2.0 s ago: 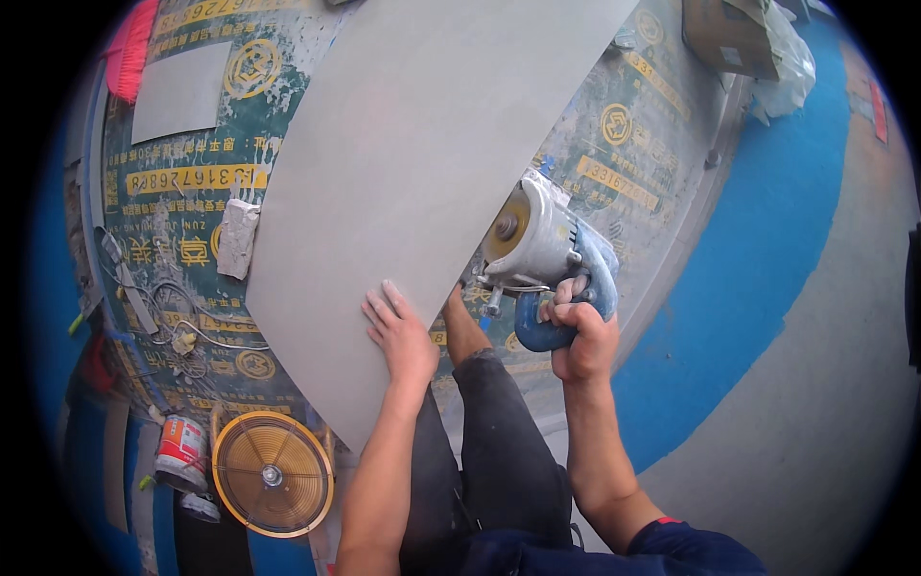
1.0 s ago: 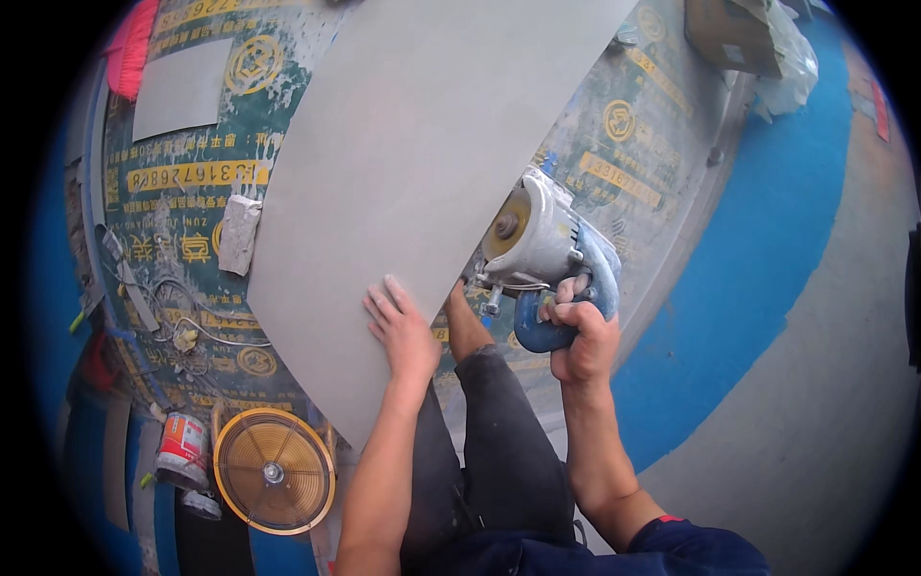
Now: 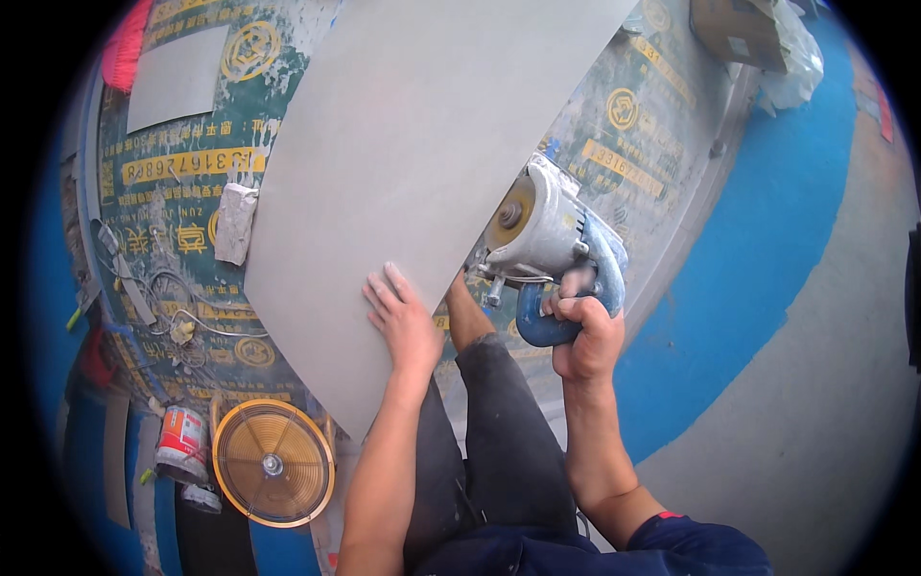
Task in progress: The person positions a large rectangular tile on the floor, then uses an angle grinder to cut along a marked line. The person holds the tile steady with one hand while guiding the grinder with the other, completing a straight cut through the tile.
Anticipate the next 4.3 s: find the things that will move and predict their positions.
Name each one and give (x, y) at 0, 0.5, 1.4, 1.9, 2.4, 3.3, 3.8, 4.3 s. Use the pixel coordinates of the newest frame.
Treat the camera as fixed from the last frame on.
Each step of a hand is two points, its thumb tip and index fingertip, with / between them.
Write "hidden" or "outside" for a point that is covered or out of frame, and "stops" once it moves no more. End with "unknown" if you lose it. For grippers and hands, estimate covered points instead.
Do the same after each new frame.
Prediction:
large gray rectangular tile: (409, 156) (409, 155) (410, 148) (411, 143) (402, 106) (355, 151) (356, 155) (364, 163)
handheld tile cutter with blue handle: (550, 239) (551, 241) (546, 248) (547, 251) (565, 259) (565, 276) (550, 276) (554, 279)
right hand: (569, 304)/(581, 282) (570, 308)/(580, 288) (567, 312)/(579, 297) (564, 317)/(576, 299) (587, 307)/(597, 298) (600, 300)/(594, 287) (585, 297)/(580, 287) (584, 312)/(589, 298)

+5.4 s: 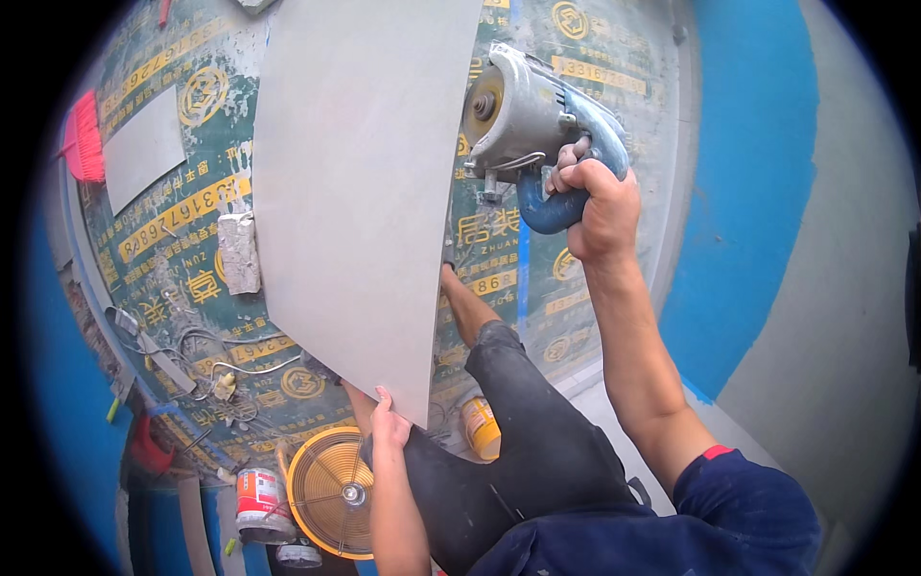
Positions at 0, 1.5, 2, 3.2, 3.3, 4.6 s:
handheld tile cutter with blue handle: (532, 127) (559, 170) (558, 174) (549, 179) (548, 178) (536, 194)
right hand: (572, 171)/(577, 150) (601, 220)/(610, 196) (602, 228)/(611, 205) (594, 233)/(601, 209) (594, 232)/(601, 209) (582, 243)/(590, 222)

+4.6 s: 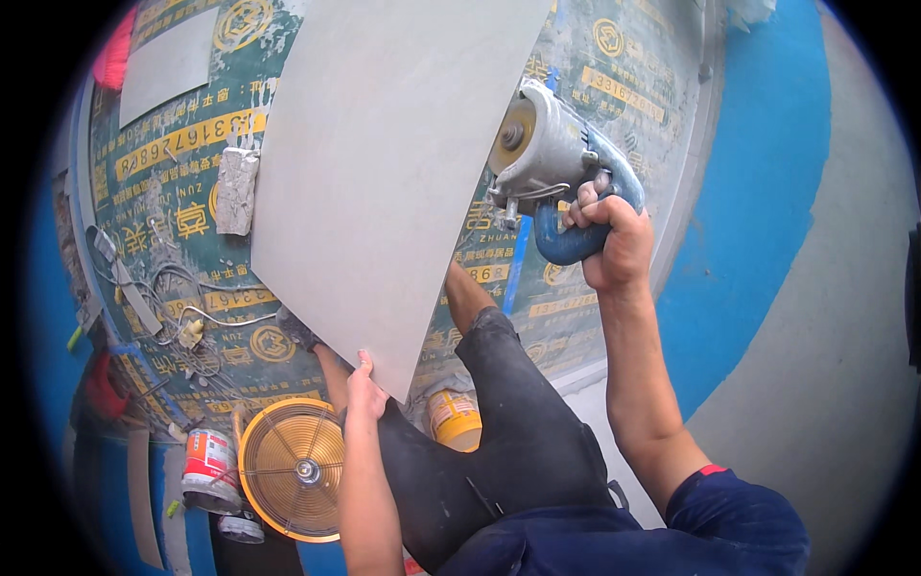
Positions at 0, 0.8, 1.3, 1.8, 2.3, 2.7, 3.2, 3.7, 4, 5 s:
large gray rectangular tile: (386, 127) (381, 126) (378, 127) (378, 128) (373, 129) (372, 130) (370, 132) stops
handheld tile cutter with blue handle: (554, 157) (543, 165) (538, 170) (532, 175) (523, 180) (519, 189) (514, 195) (510, 200) (508, 203) (500, 212)
right hand: (591, 209)/(600, 190) (580, 215)/(588, 197) (577, 221)/(583, 200) (571, 226)/(579, 205) (565, 231)/(570, 209) (559, 239)/(565, 219) (551, 245)/(557, 225) (546, 249)/(552, 229) unknown

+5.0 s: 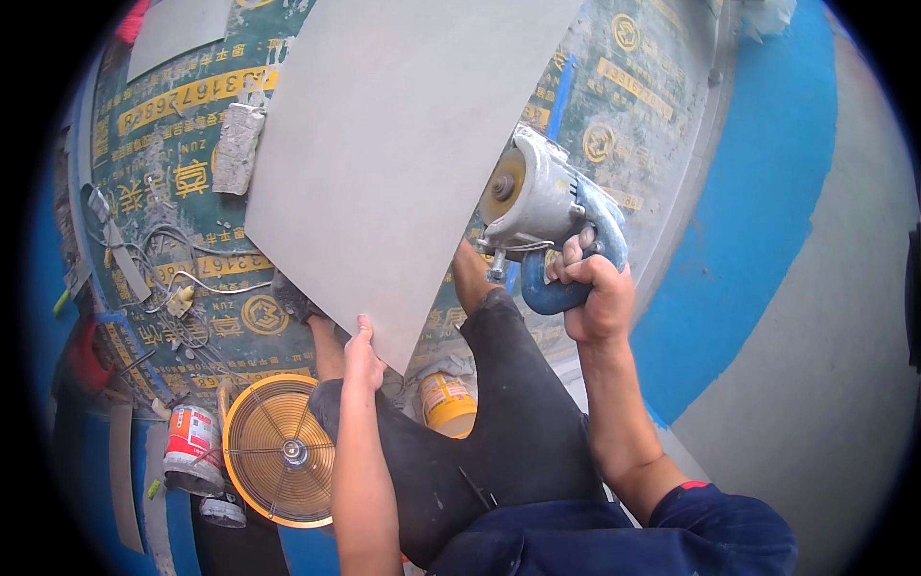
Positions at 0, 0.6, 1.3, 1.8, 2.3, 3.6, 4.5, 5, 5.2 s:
large gray rectangular tile: (391, 105) (391, 105) (389, 107) (387, 109) (387, 111) (405, 99) (384, 134) (384, 143) (384, 146)
handheld tile cutter with blue handle: (545, 207) (541, 211) (530, 225) (523, 236) (519, 250) (551, 343) (515, 288) stops
left hand: (359, 314)/(379, 316) (360, 310)/(382, 312) (361, 309)/(383, 310) (361, 309)/(381, 311) (362, 309)/(381, 310) (376, 328)/(374, 331) (363, 314)/(373, 322) stops
right hand: (578, 268)/(585, 242) (571, 272)/(579, 246) (559, 286)/(567, 260) (551, 299)/(561, 280) (546, 313)/(553, 288) (565, 388)/(575, 371) (524, 331)/(535, 314) stops

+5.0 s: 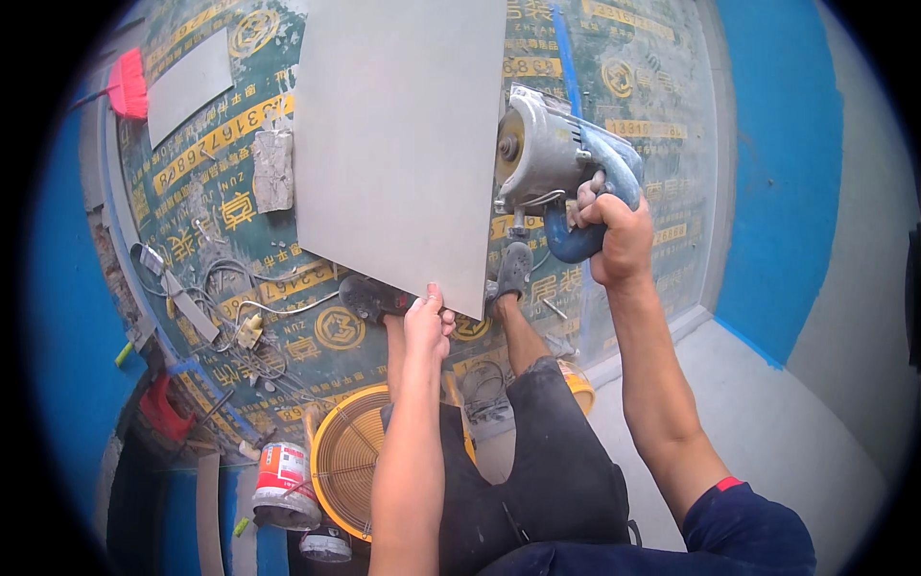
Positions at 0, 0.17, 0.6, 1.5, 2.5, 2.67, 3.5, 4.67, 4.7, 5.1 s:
large gray rectangular tile: (400, 109) (400, 112) (399, 113) (400, 115) (398, 116) (396, 117) (398, 119) (395, 154) stops
handheld tile cutter with blue handle: (557, 161) (556, 161) (555, 166) (556, 167) (554, 175) (554, 178) (554, 187) (550, 204) (550, 203) (548, 214)
right hand: (591, 209)/(594, 187) (590, 210)/(593, 188) (594, 216)/(596, 193) (597, 217)/(597, 193) (597, 229)/(598, 202) (596, 232)/(598, 206) (601, 242)/(601, 217) (599, 256)/(595, 231) (598, 258)/(594, 233) (596, 269)/(594, 243)

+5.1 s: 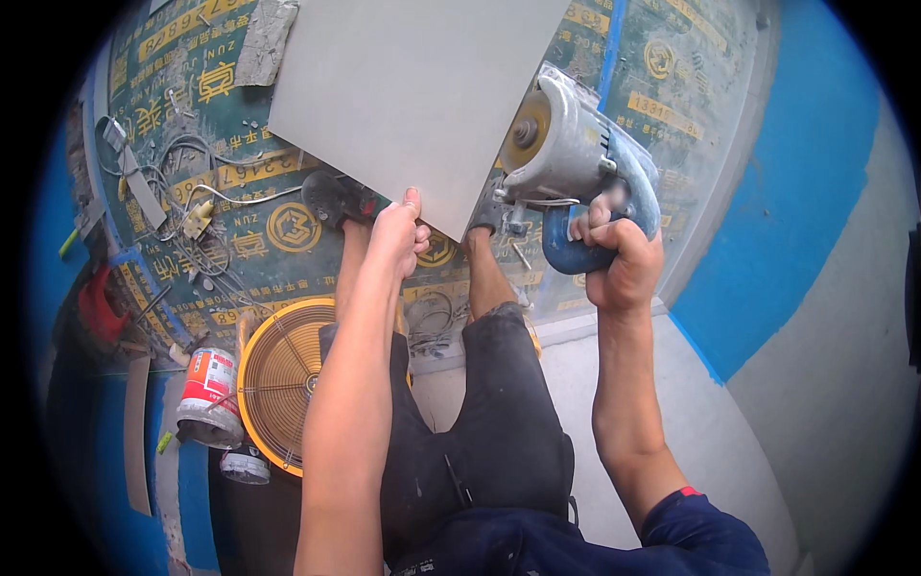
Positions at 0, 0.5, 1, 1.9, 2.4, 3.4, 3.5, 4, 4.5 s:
handheld tile cutter with blue handle: (571, 158) (567, 167) (560, 173) (552, 189) (548, 196) (538, 211) (539, 211) (533, 219) (531, 226)
right hand: (604, 230)/(610, 204) (600, 241)/(607, 212) (592, 246)/(601, 222) (583, 267)/(591, 239) (578, 273)/(586, 248) (567, 291)/(574, 264) (566, 291)/(574, 264) (559, 298)/(567, 270) (557, 306)/(565, 281)

